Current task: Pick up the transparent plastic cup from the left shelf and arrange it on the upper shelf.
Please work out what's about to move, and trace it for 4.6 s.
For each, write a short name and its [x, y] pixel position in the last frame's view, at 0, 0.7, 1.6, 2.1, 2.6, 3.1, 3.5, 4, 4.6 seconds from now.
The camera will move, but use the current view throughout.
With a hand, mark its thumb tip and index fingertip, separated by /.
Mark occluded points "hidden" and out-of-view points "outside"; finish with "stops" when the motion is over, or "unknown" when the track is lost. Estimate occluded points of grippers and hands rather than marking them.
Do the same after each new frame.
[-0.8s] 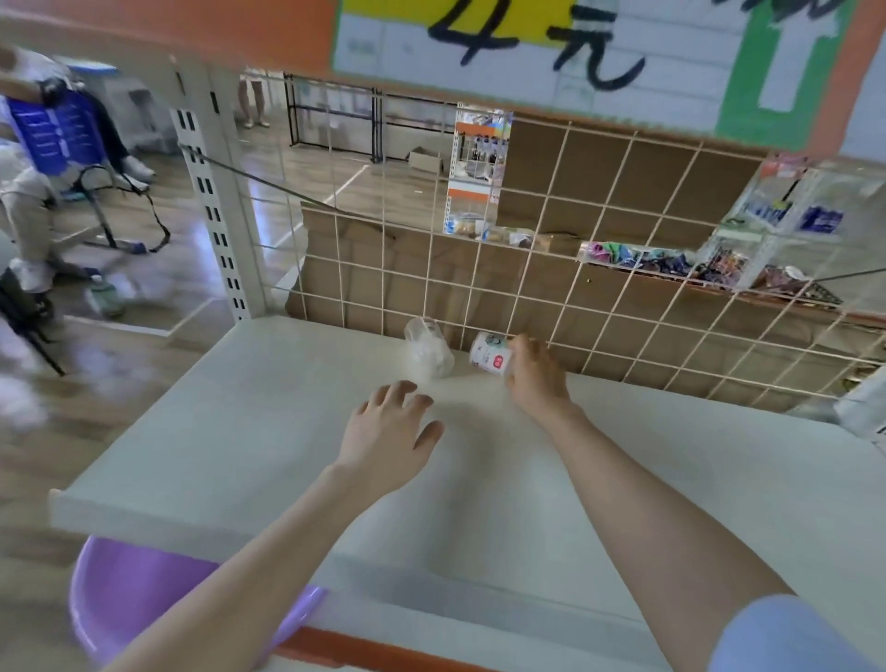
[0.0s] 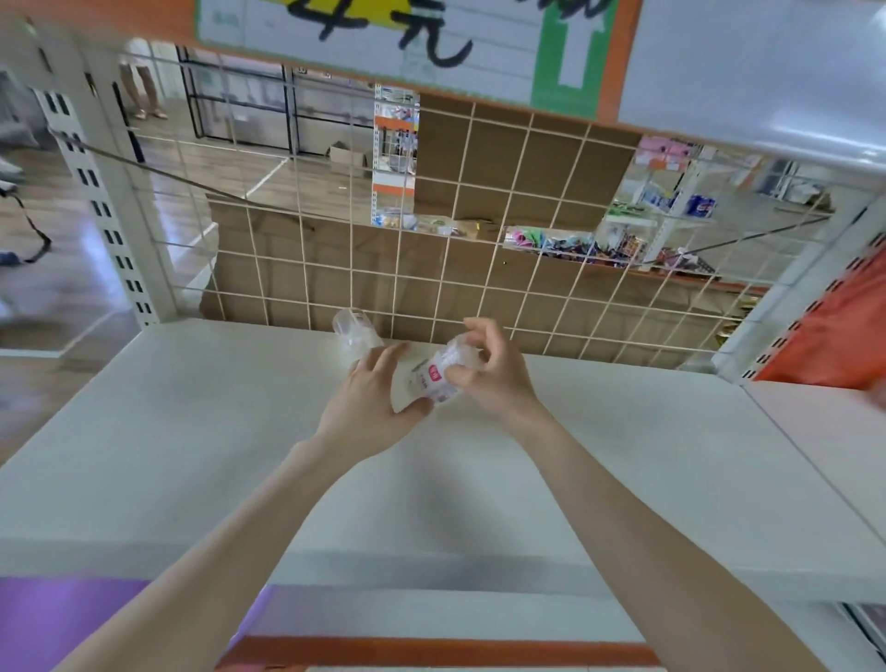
transparent plastic cup with label: [442, 373] [347, 416] [291, 417] [285, 435] [285, 435] [293, 417] [299, 418] [462, 474] [842, 657]
transparent plastic cup with label: [359, 335] [359, 335] [348, 335] [340, 328] [341, 333] [419, 400] [481, 437] [618, 493] outside
left hand: [433, 396]/[406, 339] [370, 443]/[342, 352] [323, 436]/[297, 375] [284, 336]/[281, 307] [336, 385]/[313, 325] [320, 440]/[288, 368] [318, 441]/[287, 381] [488, 501]/[442, 426] outside/[798, 571]
right hand: [440, 368]/[457, 321] [381, 398]/[374, 355] [339, 354]/[358, 333] [371, 357]/[358, 302] [351, 334]/[364, 292] [409, 402]/[418, 353] [467, 441]/[476, 398] [606, 498]/[610, 441] outside

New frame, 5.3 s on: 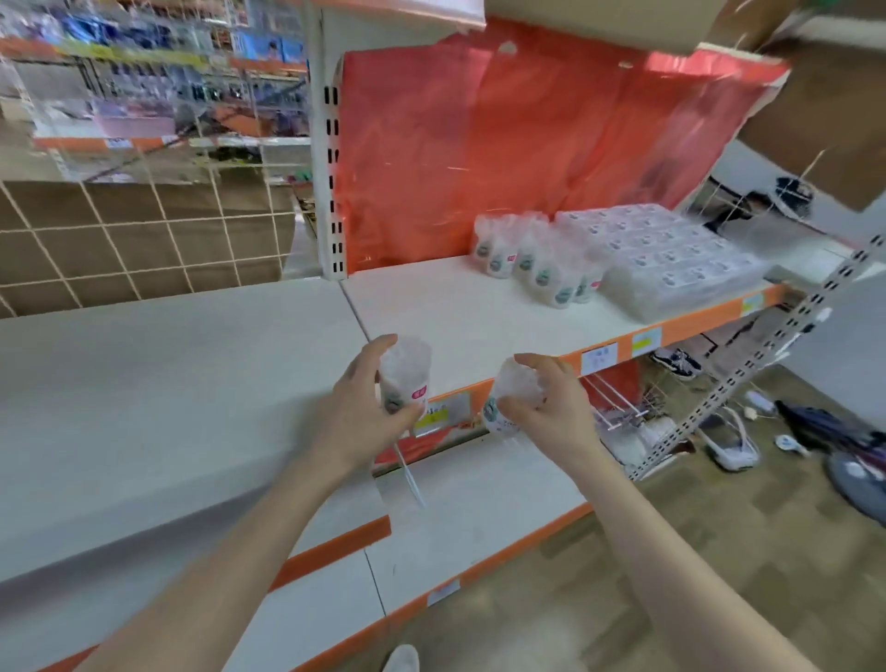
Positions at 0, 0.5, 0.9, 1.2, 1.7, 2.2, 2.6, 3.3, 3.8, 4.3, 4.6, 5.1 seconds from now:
transparent plastic cup with label: [404, 377] [479, 306] [490, 303] [487, 303] [491, 301] [487, 303] [485, 305] [493, 300] [525, 283] [533, 286] stops
transparent plastic cup with label: [511, 396] [546, 308] [539, 264] [524, 263] [526, 268] [523, 268] stops
left hand: [420, 399]/[396, 334] [487, 329]/[473, 279] [500, 323]/[477, 278] [501, 320]/[472, 276] [509, 315]/[469, 282] [500, 321]/[469, 280] [492, 324]/[469, 281] [506, 318]/[477, 280] [535, 298]/[510, 265] [537, 309]/[515, 260] [542, 305]/[527, 255] [544, 304]/[518, 258]
right hand: [501, 403]/[509, 357] [535, 309]/[542, 278] [535, 265]/[532, 232] [522, 264]/[517, 233] [532, 273]/[515, 243] [530, 262]/[519, 242] [528, 260]/[517, 242] [544, 239]/[536, 227] [545, 241]/[533, 236] [547, 238]/[534, 236] [548, 234]/[535, 230] [550, 230]/[539, 225]

